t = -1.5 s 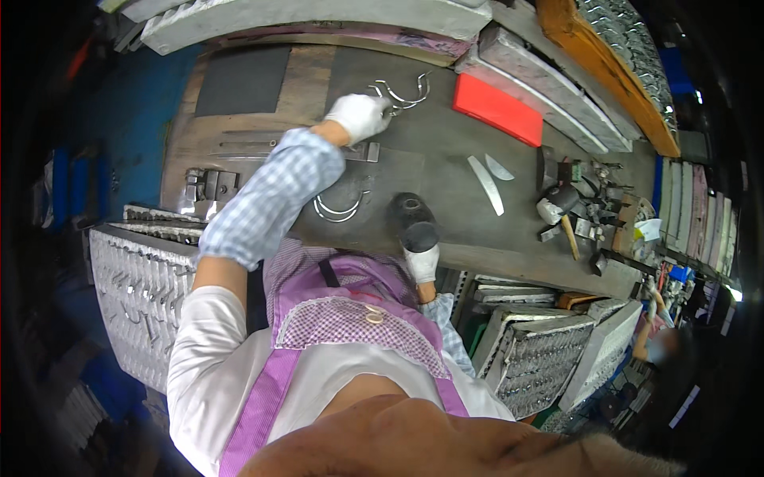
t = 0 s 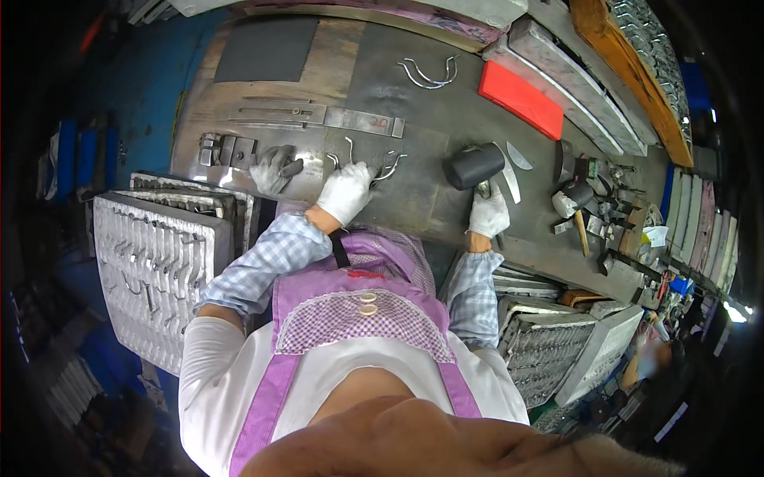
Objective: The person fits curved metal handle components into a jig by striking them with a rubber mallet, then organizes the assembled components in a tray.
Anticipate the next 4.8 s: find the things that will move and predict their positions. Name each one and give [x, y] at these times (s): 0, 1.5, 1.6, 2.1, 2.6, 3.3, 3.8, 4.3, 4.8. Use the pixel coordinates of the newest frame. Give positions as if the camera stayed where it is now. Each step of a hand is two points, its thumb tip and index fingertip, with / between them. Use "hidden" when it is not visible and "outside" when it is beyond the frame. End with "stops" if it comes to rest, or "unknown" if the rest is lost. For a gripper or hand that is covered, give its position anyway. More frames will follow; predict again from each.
black rubber mallet: [474, 167] [469, 168] [469, 168] [469, 168] [469, 168] [469, 168] [469, 168] [469, 168] [451, 184]
curved metal handle: [382, 178] [350, 197] [336, 195] [160, 251] [91, 235] [119, 214] hidden hidden hidden
curved metal handle: [364, 174] [99, 240] [99, 239] [82, 280] hidden hidden hidden hidden hidden
curved metal handle: [425, 87] [425, 87] [425, 87] [425, 87] [425, 87] [425, 87] [425, 87] [415, 85] [361, 124]
left hand: [371, 186]/[368, 176] [103, 221]/[105, 217] [102, 223]/[105, 220] [147, 254]/[157, 237] [89, 234]/[90, 231] [105, 230]/[110, 228] [129, 179]/[127, 170] [427, 95]/[426, 82] [352, 132]/[356, 123]
right hand: [481, 193]/[491, 183] [380, 166]/[381, 156] [366, 165]/[366, 153] [181, 199]/[179, 191] [237, 200]/[233, 182] [326, 210]/[322, 201] [349, 199]/[349, 192] [449, 192]/[452, 182] [431, 205]/[434, 205]

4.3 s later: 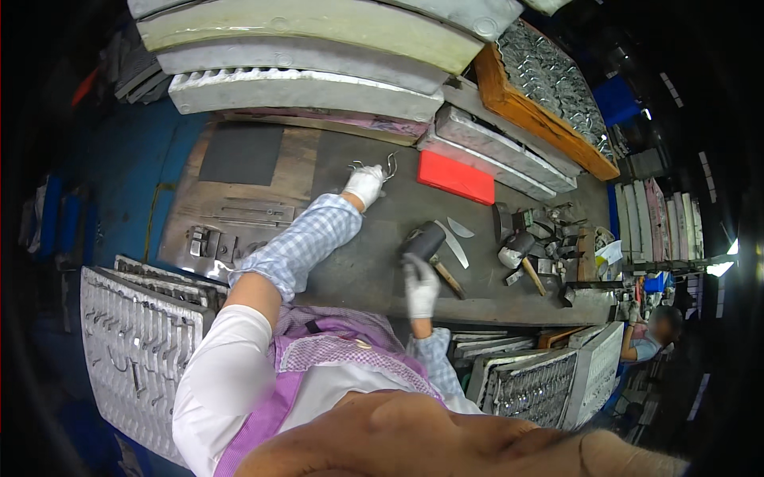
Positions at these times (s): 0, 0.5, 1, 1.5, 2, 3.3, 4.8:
black rubber mallet: [423, 243] [409, 262] [398, 257] [390, 278] [404, 268] [405, 260] [398, 261]
curved metal handle: [371, 180] [331, 217] [327, 240] [330, 244] [132, 291] [189, 397] hidden
left hand: [381, 187]/[380, 177] [324, 224]/[327, 216] [311, 249]/[316, 243] [316, 250]/[321, 247] [139, 287]/[135, 288] [198, 379]/[179, 377] [153, 366]/[150, 370]
right hand: [407, 266]/[409, 258] [394, 282]/[397, 282] [381, 284]/[388, 281] [379, 295]/[388, 287] [394, 288]/[397, 279] [395, 288]/[396, 283] [382, 282]/[384, 283]

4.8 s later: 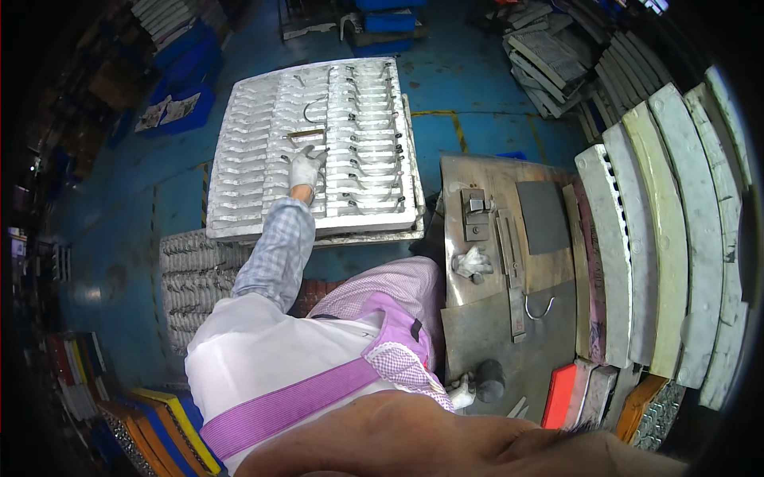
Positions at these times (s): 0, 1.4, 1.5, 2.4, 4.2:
left hand: [323, 155]/[313, 150] [501, 213]/[505, 202] [388, 137]/[387, 130] [314, 102]/[313, 100] [545, 264]/[544, 256]
right hand: [468, 375]/[467, 376] [436, 328]/[436, 334] [429, 320]/[430, 327] [462, 300]/[461, 308] [459, 372]/[450, 378]

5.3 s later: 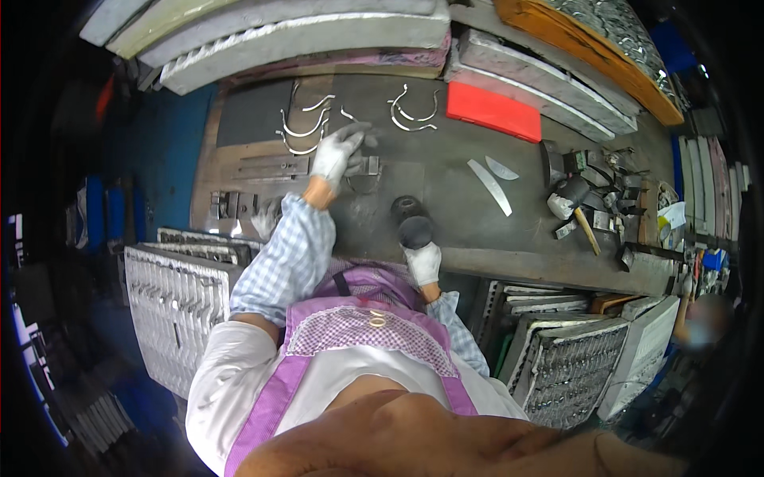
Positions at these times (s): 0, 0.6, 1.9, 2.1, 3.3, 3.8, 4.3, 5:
black rubber mallet: [412, 223] [420, 224] [417, 232] [422, 227] [412, 208] [426, 236] [405, 202] [413, 231]
curved metal handle: [356, 123] [356, 123] [356, 123] [356, 123] [335, 188] [343, 195] [341, 186] [346, 191]
curved metal handle: [355, 168] [336, 221] [322, 182] [328, 185] [324, 215] stops
left hand: [359, 138]/[366, 130] [344, 230]/[348, 218] [330, 197]/[339, 188] [326, 201]/[333, 196] [321, 198]/[327, 194] [330, 201]/[337, 194] [339, 193]/[342, 184] [329, 199]/[338, 195]
right hand: [401, 242]/[412, 247] [404, 245]/[418, 240] [403, 260]/[411, 246] [405, 247]/[420, 240] [392, 237]/[405, 218] [415, 255]/[426, 252] [390, 231]/[392, 224] [406, 248]/[413, 246]

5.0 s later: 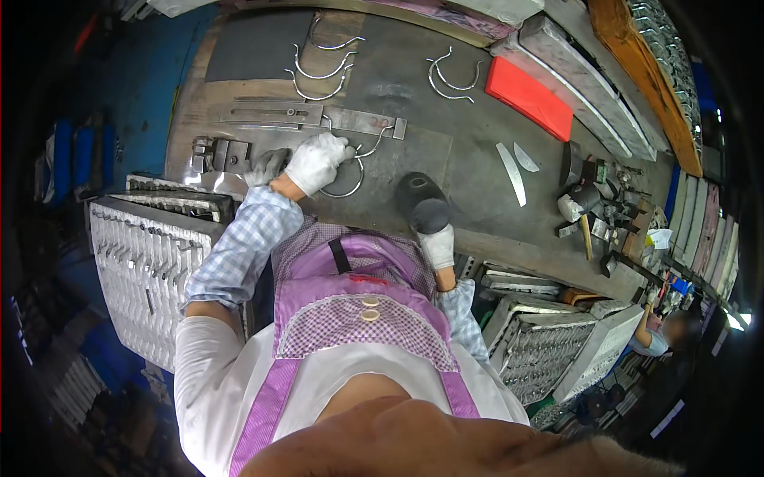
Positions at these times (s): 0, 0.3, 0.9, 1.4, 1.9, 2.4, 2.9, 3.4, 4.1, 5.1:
black rubber mallet: [423, 204] [424, 202] [405, 208] [423, 200] [423, 199] [422, 199] [423, 200] [416, 185] [452, 197] [468, 174]
curved metal handle: [361, 154] [357, 152] [370, 149] [351, 155] [371, 195] [371, 195] [371, 195] [371, 195] hidden hidden
curved metal handle: [316, 98] [316, 98] [316, 98] [316, 98] [316, 98] [322, 81] [362, 144] [365, 153] [381, 180] [177, 324]
curved metal handle: [352, 192] [352, 192] [352, 192] [352, 192] [352, 192] [352, 192] [352, 192] [352, 192] [352, 192] [337, 233]
left hand: [338, 160]/[349, 156] [342, 155]/[351, 153] [337, 162]/[351, 150] [330, 161]/[345, 155] [350, 157]/[348, 145] [316, 88]/[313, 80] [348, 151]/[354, 145] [342, 156]/[348, 151] [362, 188]/[373, 182] [175, 325]/[171, 323]
right hand: [413, 222]/[419, 219] [411, 220]/[422, 211] [395, 231]/[394, 221] [407, 222]/[418, 211] [406, 222]/[416, 212] [406, 220]/[416, 211] [413, 219]/[418, 211] [404, 211]/[410, 202] [446, 216]/[447, 212] [395, 175]/[387, 162]

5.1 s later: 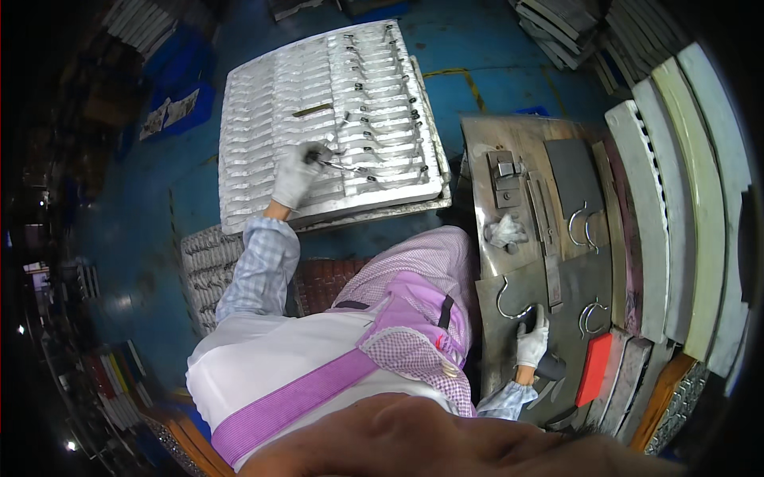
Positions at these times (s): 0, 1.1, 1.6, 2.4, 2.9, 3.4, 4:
black rubber mallet: [549, 366] [549, 366] [549, 366] [549, 366] [521, 363] [551, 368] [503, 363]
curved metal handle: [338, 166] [303, 169] [303, 169] hidden hidden hidden hidden
curved metal handle: [572, 230] [572, 230] [572, 230] [566, 228] [555, 281] [527, 284] [517, 286]
curved metal handle: [507, 314] [419, 265] [306, 183] hidden hidden hidden hidden
left hand: [325, 159]/[325, 152] [422, 242]/[433, 243] [316, 177]/[316, 166] [564, 223]/[565, 223] [555, 281]/[563, 280] [526, 274]/[525, 276] [526, 279]/[528, 284]
right hand: [524, 322]/[531, 312] [484, 294]/[487, 282] [430, 254]/[431, 230] [503, 344]/[511, 335] [507, 362]/[504, 366] [527, 355]/[541, 347] [490, 363]/[488, 368]

